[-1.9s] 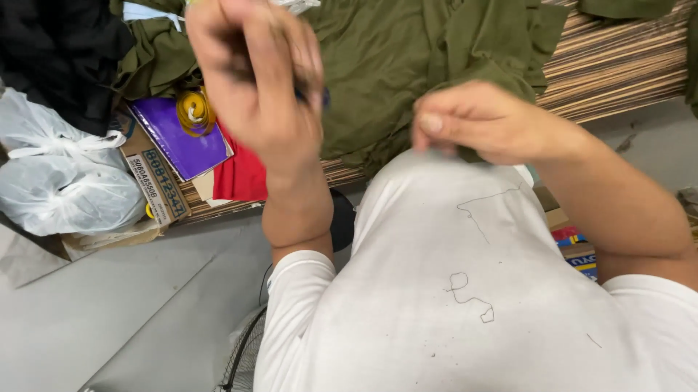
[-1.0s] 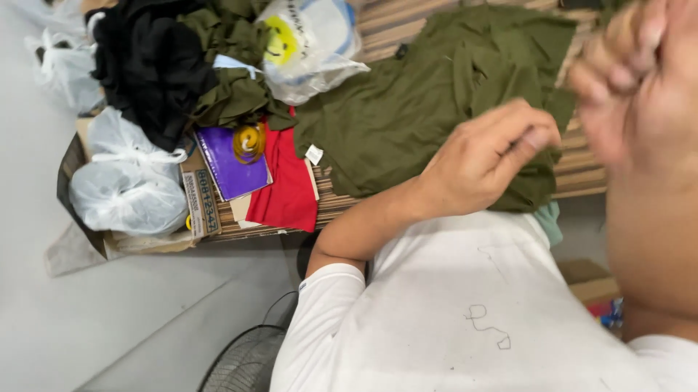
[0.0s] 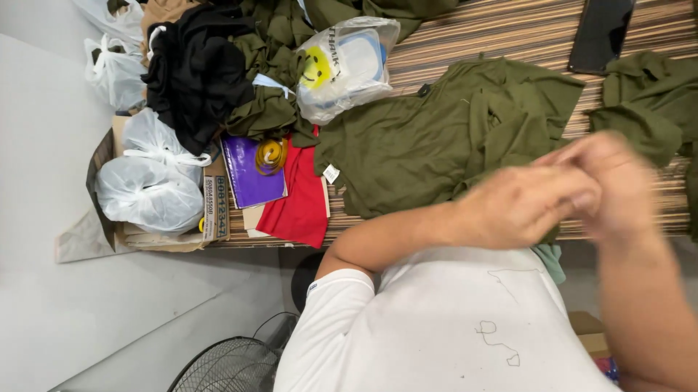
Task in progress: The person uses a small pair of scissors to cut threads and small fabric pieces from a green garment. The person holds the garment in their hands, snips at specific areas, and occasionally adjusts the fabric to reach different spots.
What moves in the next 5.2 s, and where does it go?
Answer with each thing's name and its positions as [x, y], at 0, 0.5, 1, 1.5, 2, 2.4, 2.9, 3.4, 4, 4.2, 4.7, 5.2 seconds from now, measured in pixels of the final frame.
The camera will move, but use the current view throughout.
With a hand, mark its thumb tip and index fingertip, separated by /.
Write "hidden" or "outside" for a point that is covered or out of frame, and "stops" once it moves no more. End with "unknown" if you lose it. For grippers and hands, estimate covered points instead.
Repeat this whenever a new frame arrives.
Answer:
small blue thread scissors: hidden hidden [445, 164] [458, 186] [412, 166] [375, 152] [409, 159] stops
olive green garment: [507, 131] [507, 131] [507, 131] [528, 178] [510, 178] [495, 178] [508, 173] [525, 186] [457, 210] [469, 201] [529, 168] [537, 173]
small olive green fabric piece: hidden hidden hidden hidden [636, 213] [622, 230] [600, 255] [572, 287] [614, 364] [633, 349] [615, 271] [598, 268]
left hand: [572, 202]/[587, 202] [548, 238]/[567, 236] [457, 163]/[463, 161] [471, 188]/[471, 166] [424, 159]/[419, 158] [384, 156]/[374, 140] [472, 192]/[494, 170] [530, 269]/[524, 264] [449, 338]/[461, 333] [466, 336]/[466, 333] [536, 208]/[516, 211] [558, 246]/[531, 237]
right hand: [596, 167]/[592, 170] [553, 230]/[551, 227] [667, 343]/[685, 358] [657, 252]/[674, 244] [672, 239]/[689, 246] [598, 255]/[609, 235] [527, 215]/[524, 210] [535, 279]/[533, 278] outside outside [568, 237]/[545, 238] [562, 244]/[551, 252]

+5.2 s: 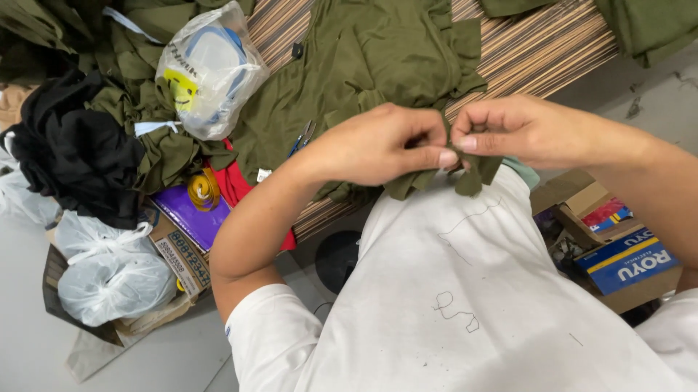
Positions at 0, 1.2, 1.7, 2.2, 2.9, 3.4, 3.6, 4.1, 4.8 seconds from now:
small blue thread scissors: [301, 139] [301, 139] [301, 139] [301, 139] [301, 139] [290, 160] [275, 170] [364, 133] [458, 118]
olive green garment: [393, 98] [385, 112] [301, 94] [386, 64] [403, 81] [381, 82] [381, 82] [381, 82] [403, 92]
small olive green fabric piece: [478, 169] outside outside stops
left hand: [451, 157]/[429, 159] [322, 94]/[325, 100] [24, 98]/[92, 83] [64, 190]/[108, 191] [295, 166]/[284, 152] [294, 174]/[286, 176] [280, 179]/[273, 178] [369, 134]/[361, 119] [430, 137]/[427, 135]
right hand: [464, 149]/[462, 160] outside [404, 121]/[392, 105] [593, 78]/[578, 86] [462, 35]/[469, 26] [414, 71]/[414, 63] [435, 93]/[447, 98] [445, 61]/[446, 58] [440, 93]/[427, 77]

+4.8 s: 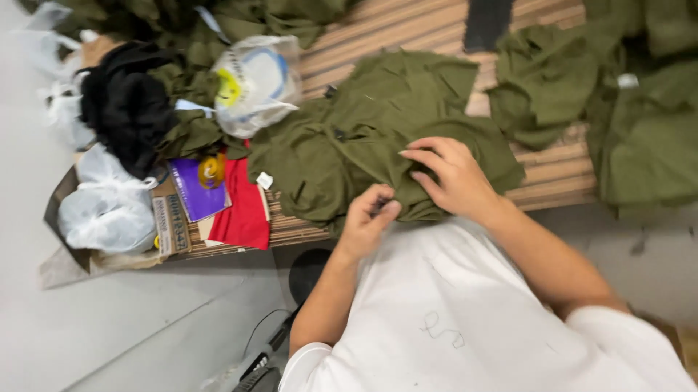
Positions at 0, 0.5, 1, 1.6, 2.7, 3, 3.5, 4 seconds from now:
small blue thread scissors: [381, 204] [246, 304] [313, 182] [344, 146] [359, 155] [347, 161] [406, 166] [429, 169]
olive green garment: [387, 158] [380, 229] [389, 184] [391, 174] [402, 167] [399, 169] [411, 163] [405, 172]
left hand: [397, 203]/[395, 200] [282, 249]/[286, 245] [342, 180]/[344, 174] [356, 151]/[363, 146] [381, 157]/[376, 152] [372, 161]/[365, 157] [412, 163]/[410, 157] [435, 181]/[424, 152]
right hand: [417, 170]/[409, 154] [446, 256]/[435, 250] [444, 190]/[443, 184] [429, 158]/[433, 152] [427, 159]/[425, 152] [426, 156]/[425, 150] [442, 147]/[435, 145] [448, 159]/[439, 153]

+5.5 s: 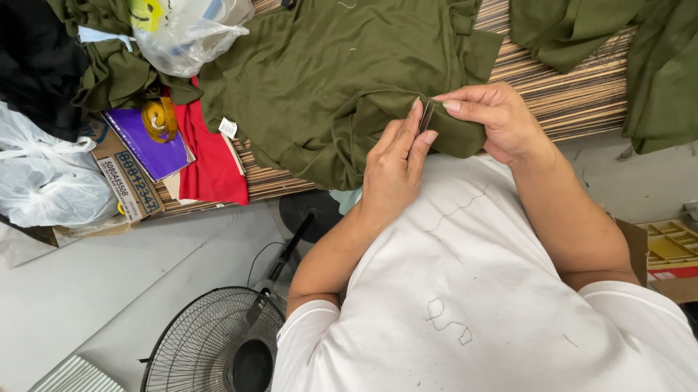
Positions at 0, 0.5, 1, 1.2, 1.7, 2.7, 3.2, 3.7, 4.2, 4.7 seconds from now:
small blue thread scissors: [423, 120] [420, 130] [404, 143] [380, 152] [380, 139] [400, 114] [398, 127] [353, 145] [348, 146] [410, 162]
olive green garment: [393, 122] [384, 122] [374, 124] [384, 124] [391, 121] [408, 137] [410, 138] [407, 133] [402, 129] [389, 125]
left hand: [431, 135]/[418, 100] [437, 139]/[418, 104] [426, 145]/[409, 113] [405, 144]/[386, 115] [395, 137]/[383, 108] [417, 118]/[420, 83] [404, 122]/[402, 121] [378, 129]/[381, 145] [373, 130]/[379, 144] [389, 161]/[394, 162]
right hand: [448, 107]/[435, 100] [434, 123]/[427, 111] [425, 132]/[422, 128] [422, 129]/[419, 125] [416, 120]/[412, 118] [431, 115]/[429, 119] [418, 125]/[416, 126] [436, 143]/[432, 137] [436, 162]/[455, 148] [441, 160]/[445, 156]

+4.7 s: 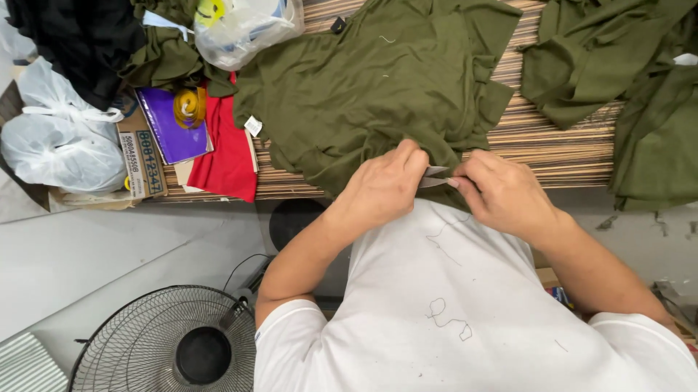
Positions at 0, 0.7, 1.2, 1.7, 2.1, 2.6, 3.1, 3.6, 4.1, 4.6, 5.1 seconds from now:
small blue thread scissors: [429, 176] [399, 221] [390, 198] [376, 174] [346, 184] [385, 132] [375, 116] [304, 123] [416, 137] [401, 136] [365, 155]
olive green garment: [414, 142] [410, 163] [412, 158] [416, 142] [416, 155] [417, 131] [427, 136] [428, 143] [446, 139] [439, 137] [405, 138]
left hand: [410, 173]/[414, 174] [400, 219]/[416, 215] [430, 204]/[391, 205] [407, 166]/[385, 184] [382, 157]/[357, 181] [411, 108]/[394, 135] [405, 106]/[382, 127] [324, 96]/[315, 122] [448, 137]/[431, 137] [421, 126]/[423, 134] [432, 181]/[433, 190]
right hand: [455, 181]/[458, 178] [457, 204]/[453, 204] [435, 205]/[430, 205] [430, 176]/[431, 178] [444, 182]/[439, 172] [427, 154]/[427, 145] [444, 160]/[451, 152] [503, 148]/[520, 146] [502, 133]/[499, 137] [479, 151]/[477, 137] [413, 158]/[403, 153]

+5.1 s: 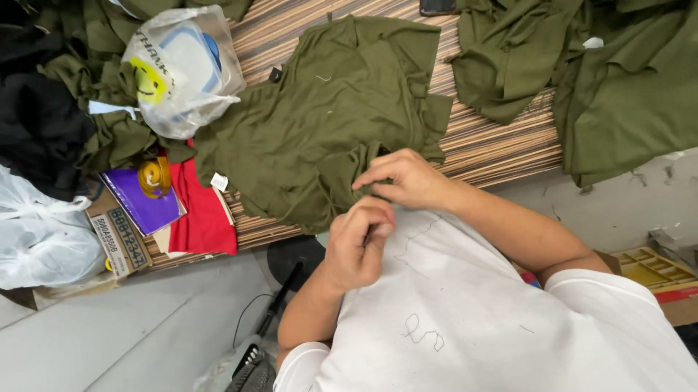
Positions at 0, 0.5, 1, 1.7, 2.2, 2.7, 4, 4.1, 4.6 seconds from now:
small blue thread scissors: [315, 204] [279, 234] [313, 199] [325, 197] [281, 184] [368, 188] [343, 207] [337, 213] [321, 197]
olive green garment: [354, 174] [375, 183] [363, 149] [390, 145] [399, 148] [396, 140] [399, 148] stops
left hand: [380, 217]/[384, 224] [273, 213]/[285, 226] [295, 178]/[308, 186] [316, 174]/[330, 184] [295, 164]/[305, 173] [388, 189]/[376, 191] [358, 203]/[359, 203] [354, 199]/[358, 208] [313, 171]/[330, 186]
right hand: [367, 190]/[355, 188] [401, 178]/[391, 180] [342, 199]/[351, 184] [370, 203]/[369, 190] [399, 187]/[403, 183] [401, 187]/[409, 183] [419, 177]/[412, 175] [418, 176]/[409, 178] [415, 196]/[425, 191]

